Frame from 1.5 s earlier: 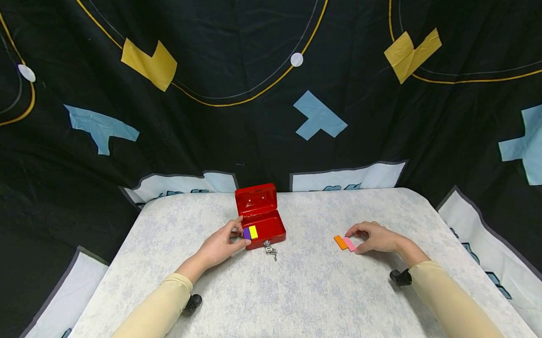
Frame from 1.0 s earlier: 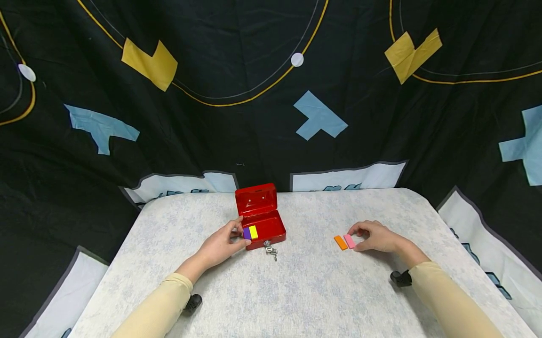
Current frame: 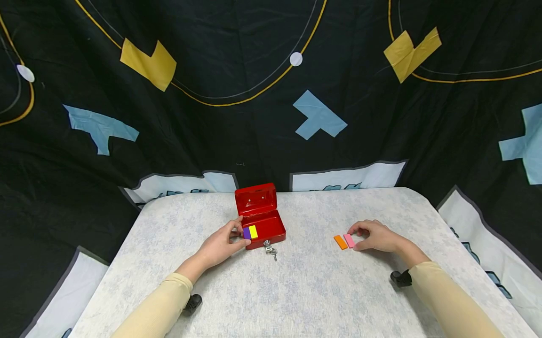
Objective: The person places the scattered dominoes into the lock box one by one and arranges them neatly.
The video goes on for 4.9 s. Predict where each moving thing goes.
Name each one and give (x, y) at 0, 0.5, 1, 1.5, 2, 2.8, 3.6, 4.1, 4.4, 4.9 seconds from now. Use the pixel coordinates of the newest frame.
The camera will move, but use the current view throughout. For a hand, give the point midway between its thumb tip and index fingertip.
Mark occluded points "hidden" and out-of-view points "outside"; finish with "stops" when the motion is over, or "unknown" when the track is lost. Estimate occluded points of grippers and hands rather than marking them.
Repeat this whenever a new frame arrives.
pink domino: (349, 240) (349, 240) (349, 236) (343, 225) (328, 221) (301, 220) (278, 221) (269, 221) (263, 222) (259, 225)
right hand: (343, 240) (343, 240) (343, 236) (338, 226) (323, 222) (296, 220) (274, 221) (265, 221) (260, 222) (256, 225)

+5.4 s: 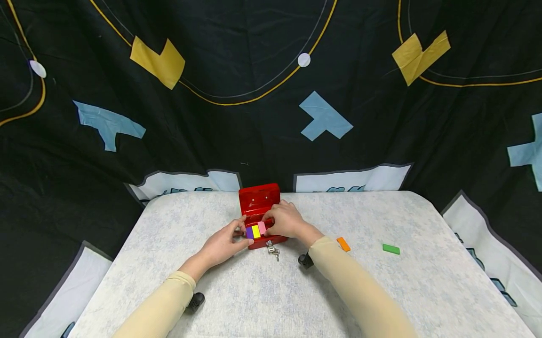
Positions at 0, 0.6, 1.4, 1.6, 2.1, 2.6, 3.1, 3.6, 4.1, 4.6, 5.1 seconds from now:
right hand: (258, 227) (259, 228) (259, 229) (259, 229) (258, 229) (258, 227) (258, 225) (259, 223) (272, 219) (297, 216) (316, 225)

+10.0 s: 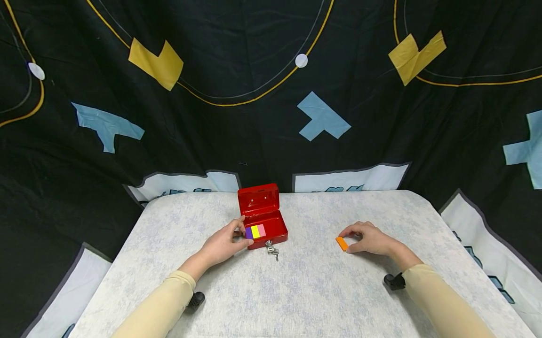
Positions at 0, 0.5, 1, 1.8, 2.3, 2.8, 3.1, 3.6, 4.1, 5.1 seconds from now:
orange domino: (342, 243) (342, 244) (341, 243) (340, 242) (333, 232) (324, 226) (315, 224) (299, 222) (282, 218) (270, 222)
right hand: (335, 242) (335, 242) (335, 242) (333, 240) (328, 232) (318, 226) (309, 223) (294, 222) (278, 219) (265, 223)

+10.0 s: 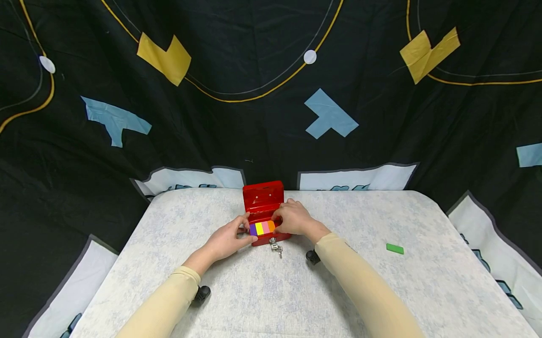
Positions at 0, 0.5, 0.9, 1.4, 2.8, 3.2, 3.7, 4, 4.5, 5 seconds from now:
right hand: (267, 226) (267, 226) (266, 225) (266, 222) (348, 223) (369, 230) (387, 244) (393, 249) (386, 252) (377, 244)

